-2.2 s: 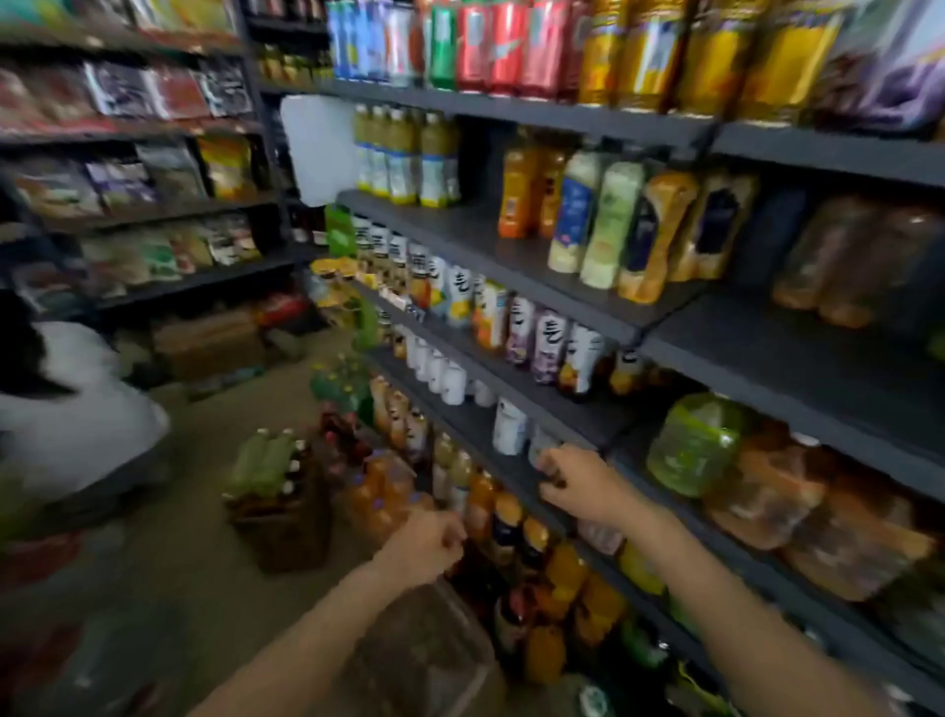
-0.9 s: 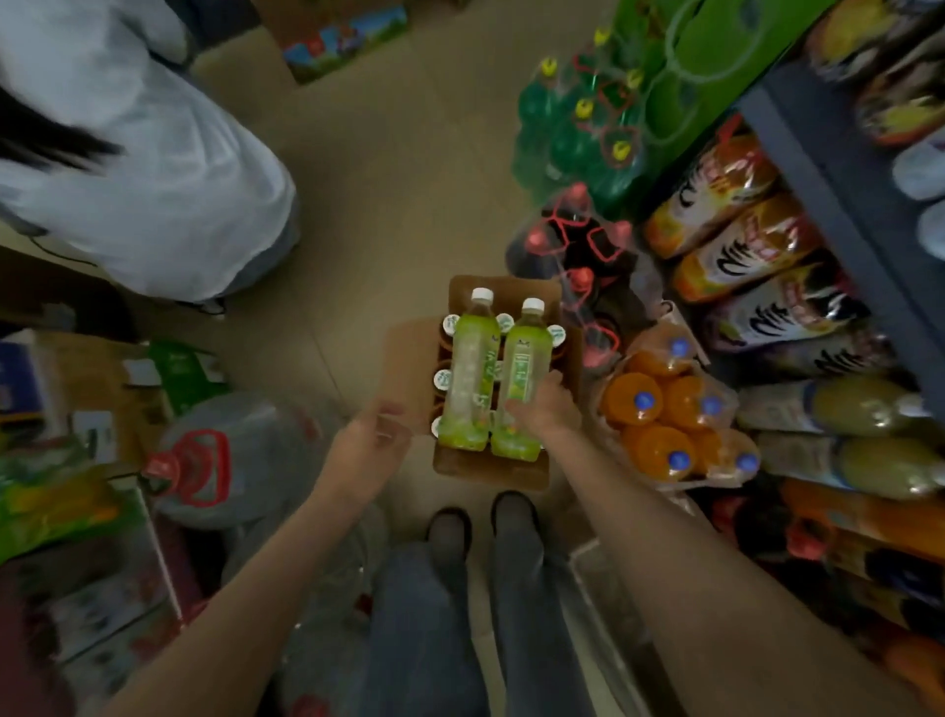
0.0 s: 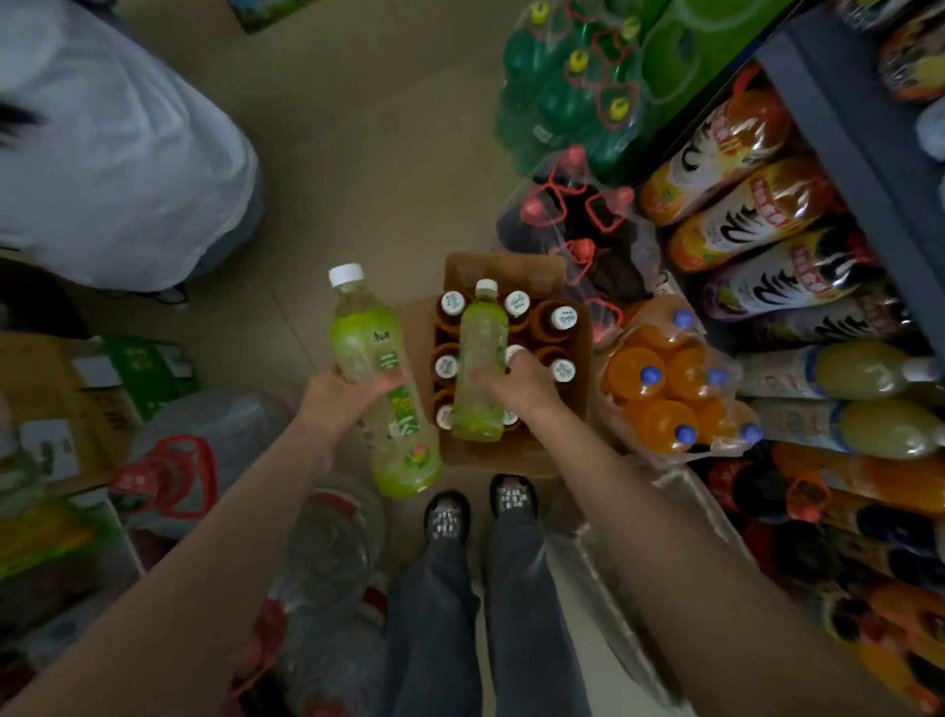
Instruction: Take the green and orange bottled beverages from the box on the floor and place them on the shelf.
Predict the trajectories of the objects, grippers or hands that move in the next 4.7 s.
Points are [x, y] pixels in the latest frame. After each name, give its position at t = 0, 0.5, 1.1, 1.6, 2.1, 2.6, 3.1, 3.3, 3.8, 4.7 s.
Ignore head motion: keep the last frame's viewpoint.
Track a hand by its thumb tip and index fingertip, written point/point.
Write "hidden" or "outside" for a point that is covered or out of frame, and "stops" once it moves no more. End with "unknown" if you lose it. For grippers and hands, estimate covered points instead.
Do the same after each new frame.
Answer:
green tea bottle with white cap: [384, 387] [421, 399] hidden hidden hidden hidden hidden hidden hidden hidden
green tea bottle with white cap: [480, 362] [564, 357] hidden hidden hidden hidden hidden hidden hidden hidden
left hand: [409, 368]/[392, 364] [465, 369]/[434, 359] unknown
right hand: [470, 364]/[501, 360] [541, 351]/[557, 357] unknown

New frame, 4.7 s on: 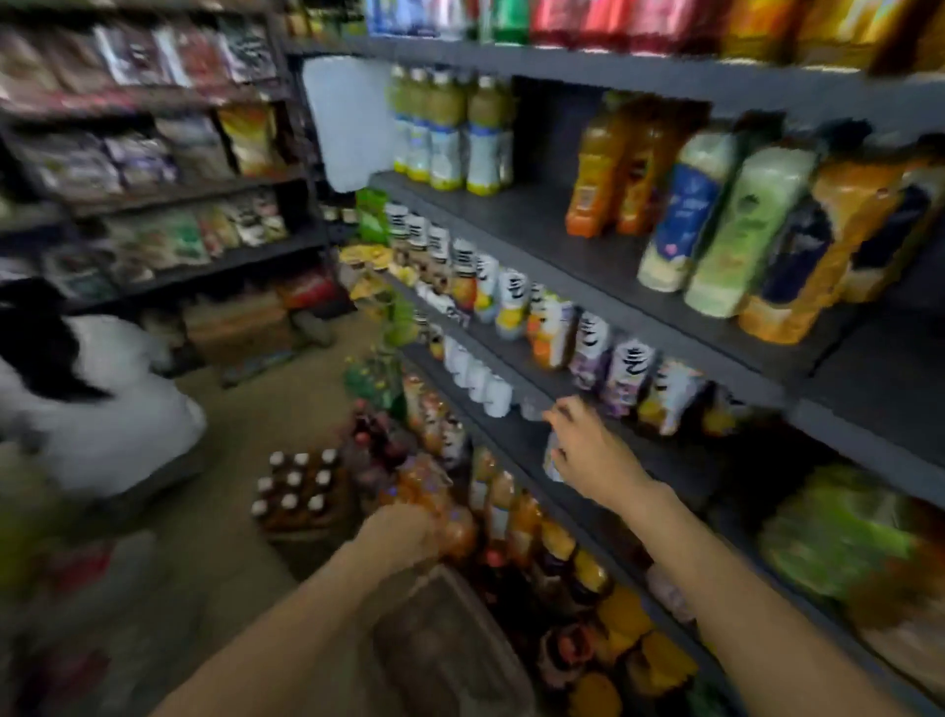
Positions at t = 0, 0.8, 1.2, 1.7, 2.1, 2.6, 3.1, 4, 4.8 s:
orange tea bottle with white cap: [316, 510] [316, 510] [316, 510] [280, 479] [236, 534] [243, 507] [291, 322] [823, 313] [883, 330]
orange tea bottle with white cap: [328, 463] [328, 463] [328, 463] [328, 463] [328, 463] [300, 482] [344, 291] outside outside
left hand: [440, 526]/[437, 528] [208, 484]/[213, 484] [234, 485]/[236, 489] [266, 446]/[266, 440] [238, 491]/[228, 485] [233, 471]/[229, 465] [244, 302]/[245, 282] [855, 314]/[867, 239] outside
right hand: [557, 439]/[543, 406] [316, 458]/[317, 461] [311, 503]/[307, 503] [244, 416]/[247, 413] [307, 512]/[307, 498] [292, 474]/[302, 460] [318, 244]/[329, 239] outside outside

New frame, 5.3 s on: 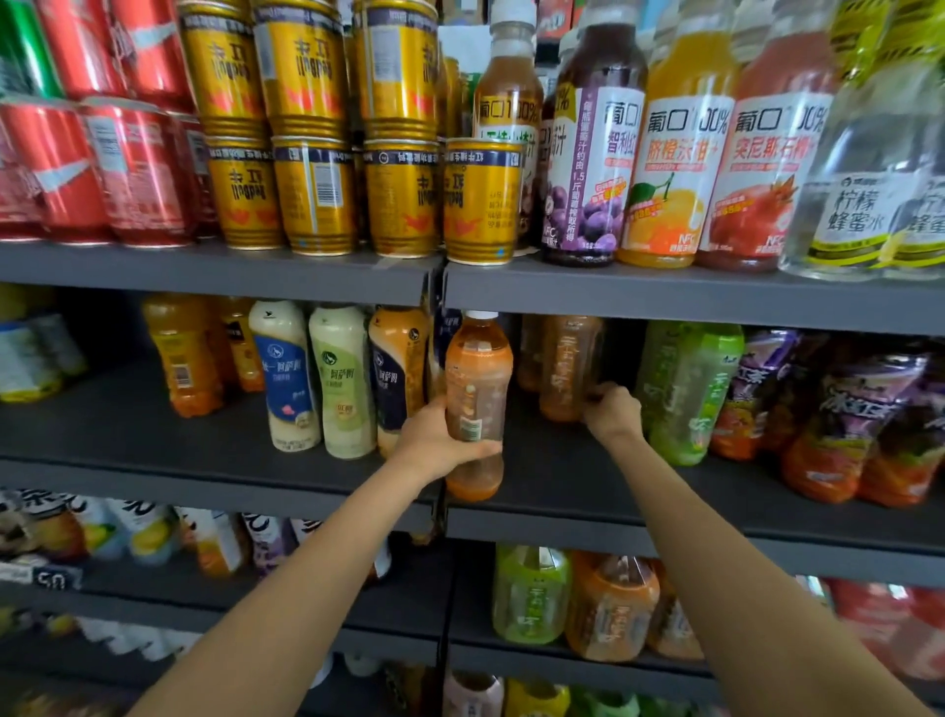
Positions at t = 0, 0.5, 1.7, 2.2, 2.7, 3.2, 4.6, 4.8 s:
orange tea bottle with white cap: [475, 407] [532, 381] hidden hidden hidden hidden hidden hidden
left hand: [503, 443]/[472, 399] [552, 399]/[513, 368] outside outside outside outside outside outside
right hand: [588, 403]/[594, 398] [610, 440]/[608, 421] outside outside outside outside outside outside

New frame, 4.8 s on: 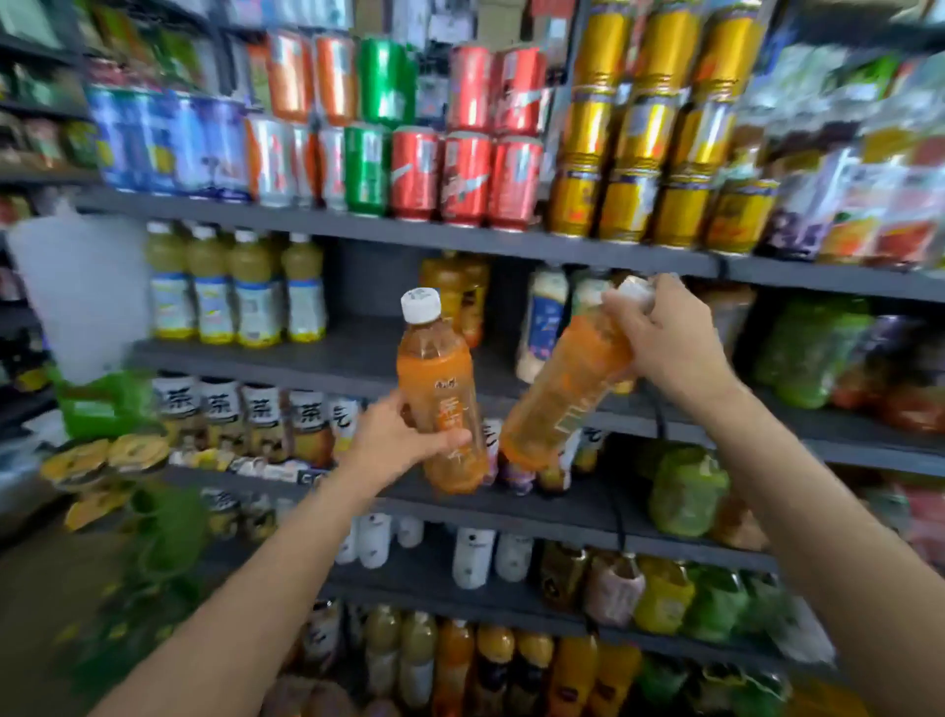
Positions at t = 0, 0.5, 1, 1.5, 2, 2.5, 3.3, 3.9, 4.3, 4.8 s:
orange tea bottle with white cap: [440, 395] [700, 361] [700, 363] [699, 359] [697, 345] hidden hidden hidden hidden hidden
orange tea bottle with white cap: [571, 378] [819, 363] [755, 367] [725, 354] stops
left hand: [470, 435]/[446, 406] [735, 390]/[696, 355] [736, 374]/[703, 354] [731, 370]/[700, 349] [717, 365]/[677, 338] [424, 611]/[410, 595] outside outside outside outside
right hand: [603, 285]/[629, 300] [847, 300]/[876, 302] [752, 352]/[790, 312] [746, 386]/[751, 372] [757, 382]/[751, 369] [467, 504]/[459, 482] outside outside outside outside

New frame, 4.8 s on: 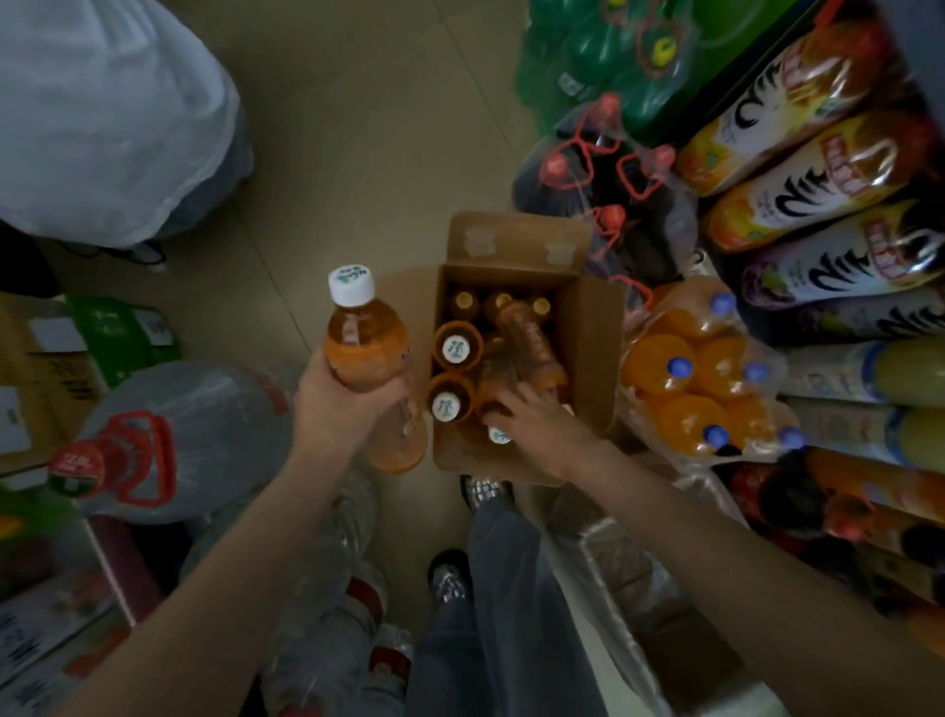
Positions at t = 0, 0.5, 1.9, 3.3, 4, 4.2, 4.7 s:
orange tea bottle with white cap: [374, 373] [518, 464] hidden hidden hidden hidden hidden
orange tea bottle with white cap: [498, 392] [667, 472] hidden hidden hidden hidden hidden
left hand: [412, 383]/[368, 336] [617, 548]/[536, 409] unknown
right hand: [514, 421]/[479, 405] [747, 466]/[765, 388] unknown

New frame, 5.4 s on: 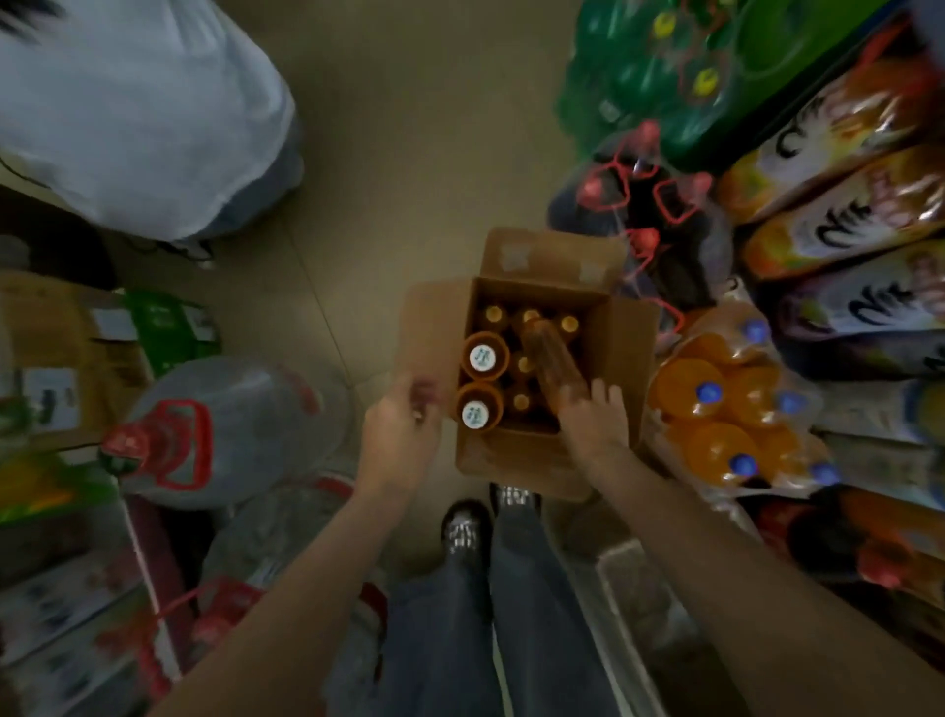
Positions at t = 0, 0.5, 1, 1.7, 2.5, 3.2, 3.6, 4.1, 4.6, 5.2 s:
orange tea bottle with white cap: [555, 370] [557, 368] [369, 375] hidden hidden hidden hidden hidden hidden hidden
left hand: [432, 397]/[438, 381] [490, 413]/[473, 351] [401, 374]/[372, 350] unknown
right hand: [563, 422]/[561, 389] [540, 370]/[563, 348] [502, 363]/[460, 332] unknown

